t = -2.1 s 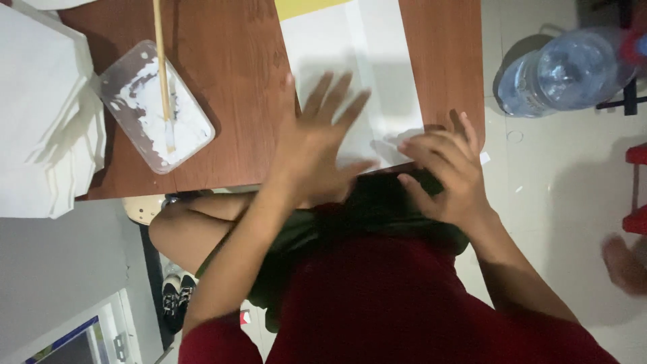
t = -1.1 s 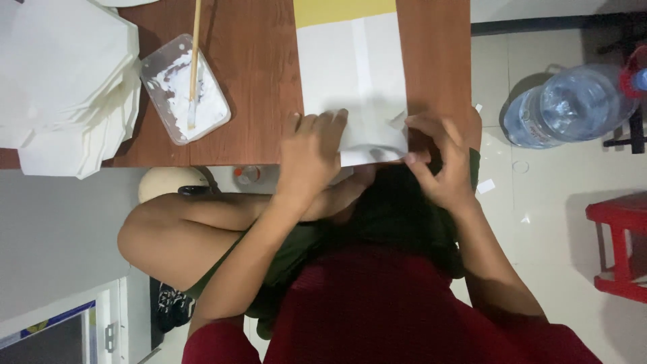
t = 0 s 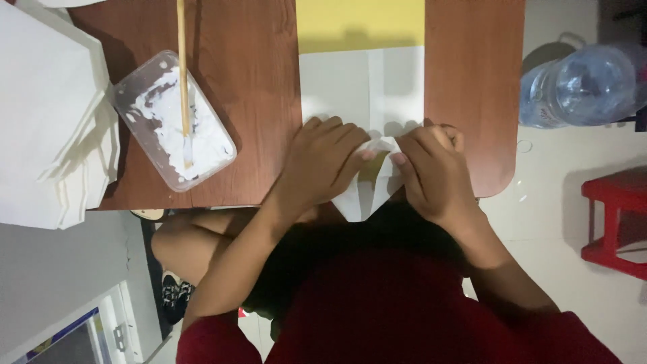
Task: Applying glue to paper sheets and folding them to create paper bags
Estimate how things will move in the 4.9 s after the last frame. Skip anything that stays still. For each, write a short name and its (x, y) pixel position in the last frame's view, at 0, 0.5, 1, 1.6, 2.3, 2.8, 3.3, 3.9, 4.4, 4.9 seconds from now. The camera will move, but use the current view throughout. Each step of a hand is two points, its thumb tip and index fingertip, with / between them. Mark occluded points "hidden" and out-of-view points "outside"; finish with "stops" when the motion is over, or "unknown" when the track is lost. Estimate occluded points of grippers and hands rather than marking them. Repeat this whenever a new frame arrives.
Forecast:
left hand: (372, 151)/(366, 142) (369, 135)/(364, 140) (374, 146)/(381, 136) (361, 126)/(374, 123) (357, 110)/(354, 118) (374, 106)/(367, 108) (361, 117)/(360, 123) (365, 117)/(362, 120) (366, 97)/(351, 100) (348, 131)/(357, 109)
right hand: (392, 153)/(393, 149) (388, 146)/(387, 145) (398, 141)/(387, 142) (387, 144)/(384, 140) (378, 147)/(384, 136) (386, 132)/(384, 107) (383, 132)/(382, 99) (375, 125)/(385, 104) stops

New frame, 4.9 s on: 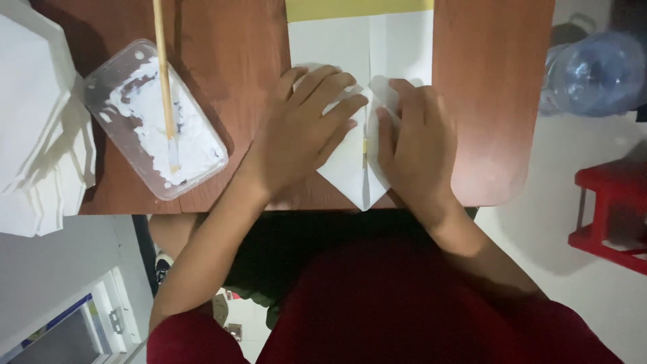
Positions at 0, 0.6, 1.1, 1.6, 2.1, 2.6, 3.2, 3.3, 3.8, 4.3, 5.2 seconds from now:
white and yellow paper bag: (362, 55) (367, 56) (357, 57) (330, 44) (318, 35) (318, 43) (347, 32) (350, 34) (323, 29) (363, 40) (371, 41)
long wooden glue brush: (160, 28) (160, 28) (160, 28) (160, 28) (144, 15) (249, 91) (241, 63) (243, 60) (219, 19) (536, 21) (507, 174)
left hand: (352, 120)/(363, 94) (345, 118)/(367, 84) (342, 114)/(363, 80) (339, 126)/(334, 92) (329, 139)/(334, 110) (326, 127)/(327, 108) (350, 133)/(353, 113) (350, 133)/(355, 112) (335, 130)/(331, 105) (352, 125)/(362, 86) (378, 130)/(383, 66)
right hand: (384, 113)/(393, 83) (359, 203)/(355, 155) (383, 264)/(372, 230) (308, 54)/(301, 51) outside (269, 103)/(268, 79) (266, 35)/(277, 27) (263, 33)/(273, 25) outside (624, 7)/(613, 17) (510, 188)/(489, 161)

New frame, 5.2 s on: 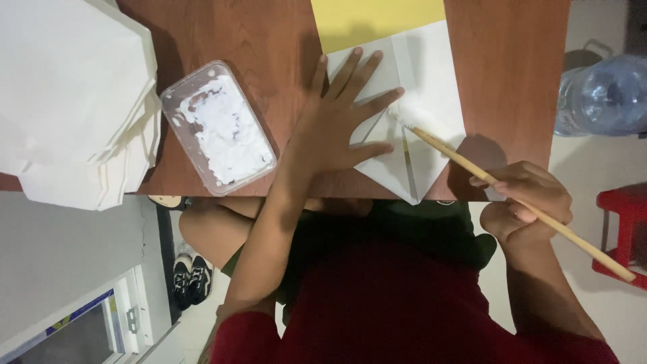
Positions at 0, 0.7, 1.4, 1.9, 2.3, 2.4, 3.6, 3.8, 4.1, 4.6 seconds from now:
long wooden glue brush: (511, 194) (524, 191) (542, 188) (533, 171) (522, 181) (521, 183) (547, 180) (547, 174) (535, 168) (542, 173)
right hand: (513, 206)/(494, 181) (542, 208)/(513, 179) (576, 212)/(534, 183) (573, 195)/(550, 167) (541, 185)/(523, 171) (540, 196)/(515, 172) (570, 201)/(543, 172) (586, 200)/(556, 168) (561, 188)/(542, 159) (573, 198)/(542, 162)

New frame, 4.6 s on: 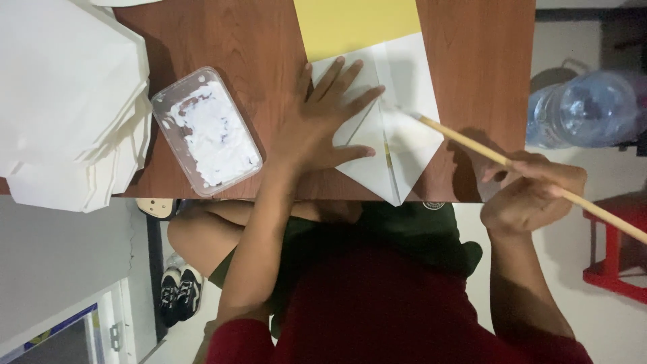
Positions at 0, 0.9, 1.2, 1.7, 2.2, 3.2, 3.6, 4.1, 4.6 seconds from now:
white and yellow paper bag: (372, 76) (365, 74) (372, 63) (372, 71) (382, 70) (388, 77) (388, 74) (387, 71) (384, 69)
long wooden glue brush: (521, 169) (515, 111) (362, 43) (219, 51) stops
left hand: (366, 151)/(379, 88) (376, 149)/(370, 85) (377, 138)/(371, 86) (371, 155)/(356, 82) (373, 142)/(382, 100) (389, 102)/(382, 108) (392, 103)/(384, 109) (395, 121)/(394, 121) (371, 136)/(372, 124)
right hand: (546, 190)/(519, 157) (628, 164)/(575, 121) (349, 48)/(345, 54) (312, 108)/(281, 70) (407, 181)/(392, 145) (403, 181)/(388, 154) (394, 182)/(388, 148) stops

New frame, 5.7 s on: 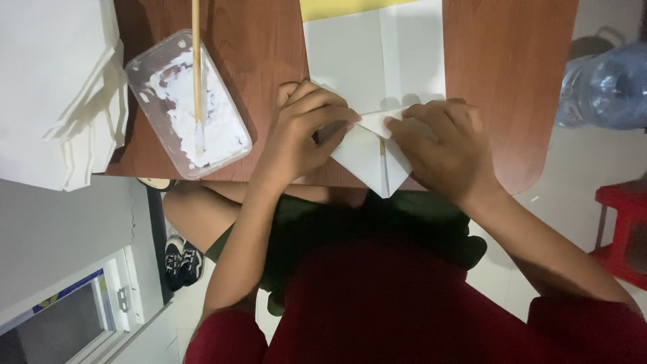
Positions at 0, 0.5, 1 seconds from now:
left hand: (353, 121)/(356, 118) (351, 130)/(354, 121) (349, 135)/(355, 126)
right hand: (402, 122)/(394, 122) (386, 141)/(388, 143) (393, 139)/(382, 137)

